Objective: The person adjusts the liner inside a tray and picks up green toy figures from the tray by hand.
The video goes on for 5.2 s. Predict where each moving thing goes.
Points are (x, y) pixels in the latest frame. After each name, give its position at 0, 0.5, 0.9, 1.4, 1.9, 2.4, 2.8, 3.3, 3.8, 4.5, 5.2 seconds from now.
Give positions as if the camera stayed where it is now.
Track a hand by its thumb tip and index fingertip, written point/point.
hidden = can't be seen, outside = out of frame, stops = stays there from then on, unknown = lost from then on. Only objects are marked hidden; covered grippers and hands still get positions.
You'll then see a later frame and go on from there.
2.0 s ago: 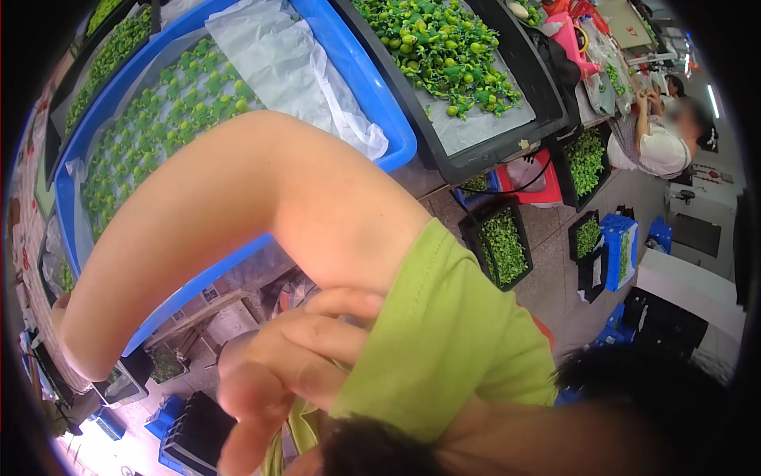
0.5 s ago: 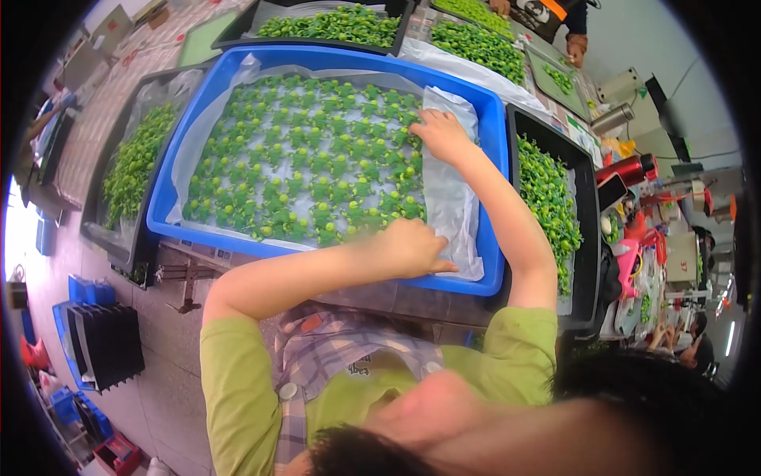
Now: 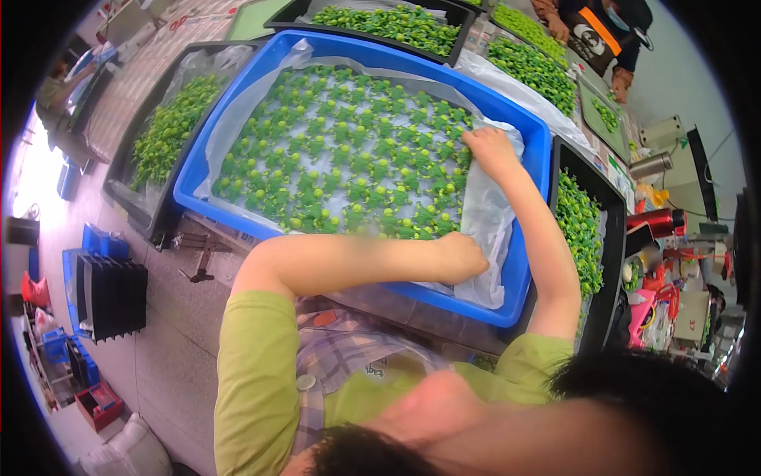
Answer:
white tray liner sheet: (363, 161) (367, 167) (373, 165) (377, 176) (377, 178) (370, 178) stops
green toy figure: hidden hidden hidden hidden hidden hidden hidden (437, 254) (448, 242) (592, 237) hidden
left hand: (463, 272)/(468, 265) (492, 280)/(496, 272) (499, 310)/(498, 287) (488, 346)/(501, 301) (497, 335)/(490, 306) (481, 339)/(490, 310) (474, 339)/(495, 307) (400, 261)/(403, 250) (405, 259)/(407, 246) (299, 188)/(300, 174) (288, 176)/(290, 168)
right hand: (475, 145)/(469, 142) (528, 164)/(528, 166) (535, 156)/(532, 148) (516, 157)/(517, 149) (517, 147)/(518, 138) (511, 147)/(511, 139) (490, 173)/(485, 168) (457, 256)/(444, 242) (457, 253)/(444, 235) (591, 244)/(593, 222) (445, 259)/(450, 252)

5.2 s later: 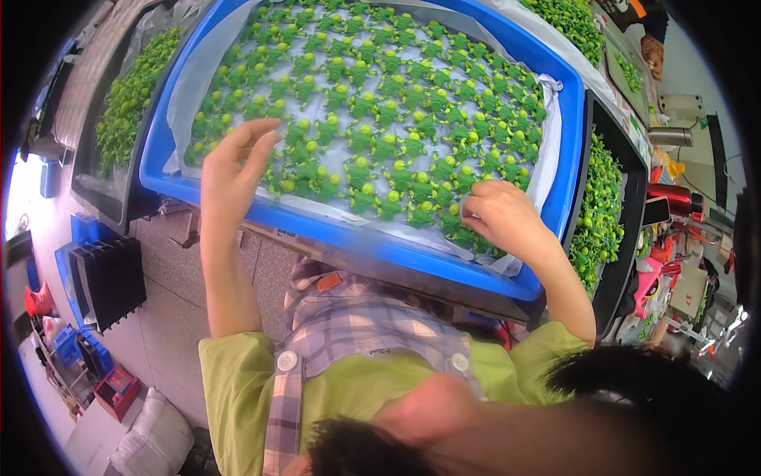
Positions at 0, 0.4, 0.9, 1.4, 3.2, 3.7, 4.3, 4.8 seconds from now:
green toy figure: hidden hidden hidden hidden (286, 151) (286, 151) (286, 148) (289, 115)
left hand: (271, 135)/(273, 123) (267, 135)/(269, 122) (243, 133)/(248, 112) (194, 142)/(199, 119) (181, 153)/(179, 128) unknown
right hand: (468, 223)/(474, 216) (466, 223)/(468, 217) (422, 188)/(419, 180) (342, 175)/(344, 168) (313, 191)/(296, 141) (311, 192)/(293, 140) (306, 142)/(277, 134) (297, 116)/(270, 107)

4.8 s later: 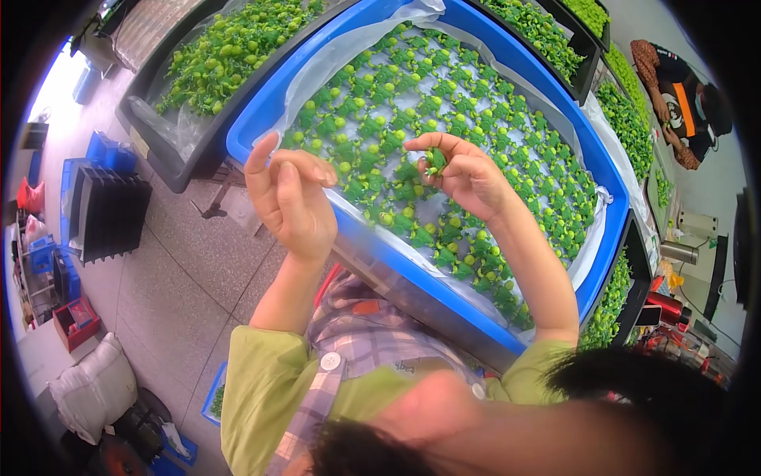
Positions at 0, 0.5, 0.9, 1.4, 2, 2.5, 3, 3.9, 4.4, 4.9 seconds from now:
green toy figure: (434, 163) (388, 180) hidden hidden hidden hidden hidden hidden hidden hidden
green toy figure: hidden hidden hidden hidden (386, 183) (478, 217) hidden hidden hidden hidden
left hand: (282, 167)/(270, 128) (267, 175)/(245, 135) (262, 180)/(241, 139) (269, 178)/(248, 135) (299, 160)/(292, 124) (377, 157)/(388, 150) (322, 115)/(319, 114) (268, 91)/(275, 81) (250, 89)/(261, 78) (251, 89)/(262, 79)
right hand: (441, 167)/(417, 145) (387, 188)/(378, 168) (387, 185)/(380, 171) (387, 190)/(384, 171) (391, 188)/(387, 172) (474, 223)/(465, 208) (627, 312)/(632, 307) (399, 158)/(390, 152) (358, 169)/(331, 140) (354, 177)/(337, 141)

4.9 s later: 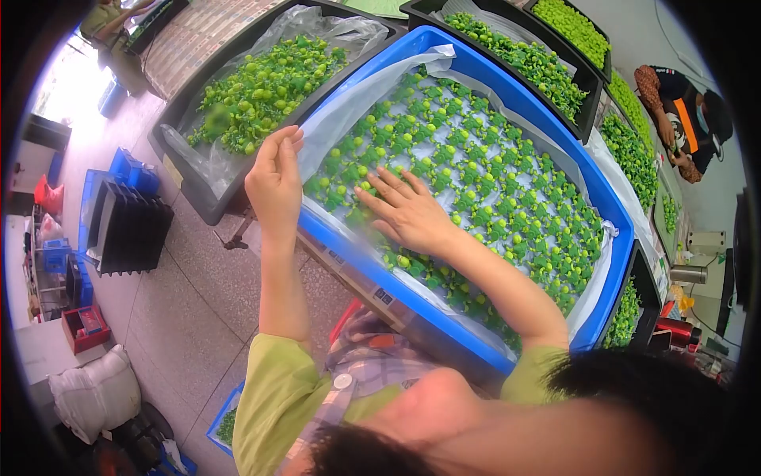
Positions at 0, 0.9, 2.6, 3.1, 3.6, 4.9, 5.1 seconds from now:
right hand: (375, 222)/(361, 189) (397, 225)/(380, 194) (403, 245)/(399, 236) (415, 238)/(408, 230) (462, 270)/(453, 262) (526, 315)/(527, 310) (522, 315)/(526, 310)

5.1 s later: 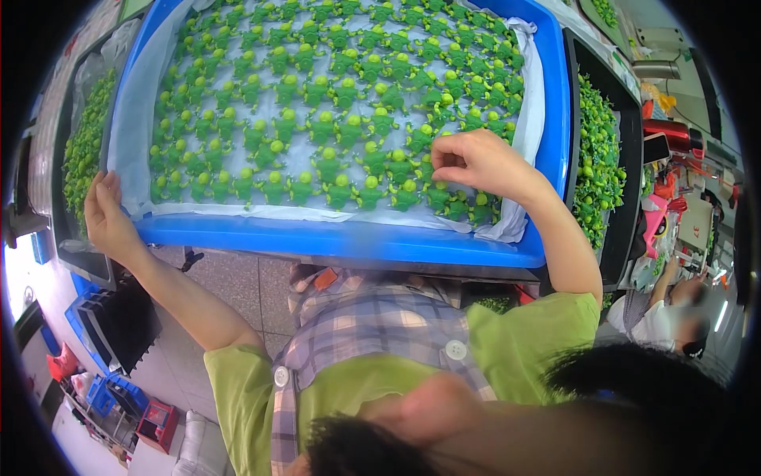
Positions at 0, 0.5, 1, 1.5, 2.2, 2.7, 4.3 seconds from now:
green toy figure: (370, 194) (370, 192) (367, 195) (373, 197) (595, 131) hidden hidden
right hand: (439, 176)/(443, 166) (394, 189)/(387, 178) (382, 197)/(362, 182) (388, 194)/(356, 194) (609, 145)/(594, 119) (550, 161)/(544, 146) (434, 192)/(444, 188)

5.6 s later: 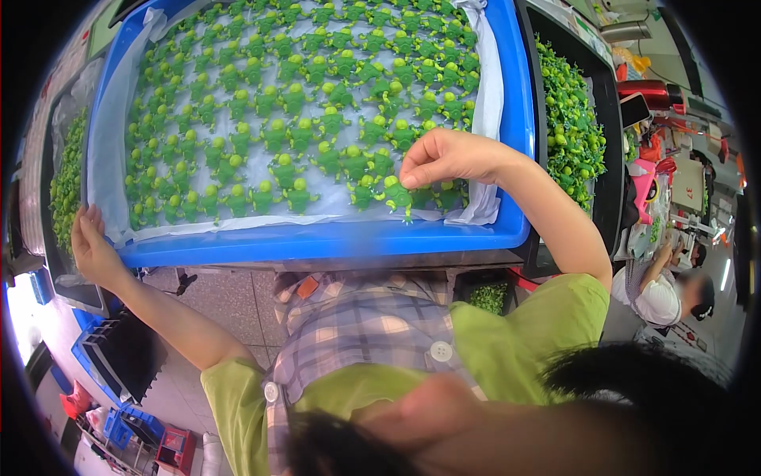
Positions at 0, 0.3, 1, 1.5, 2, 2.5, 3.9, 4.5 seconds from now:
green toy figure: (397, 196) (397, 196) (396, 195) (396, 194) (409, 183) (402, 186) hidden hidden

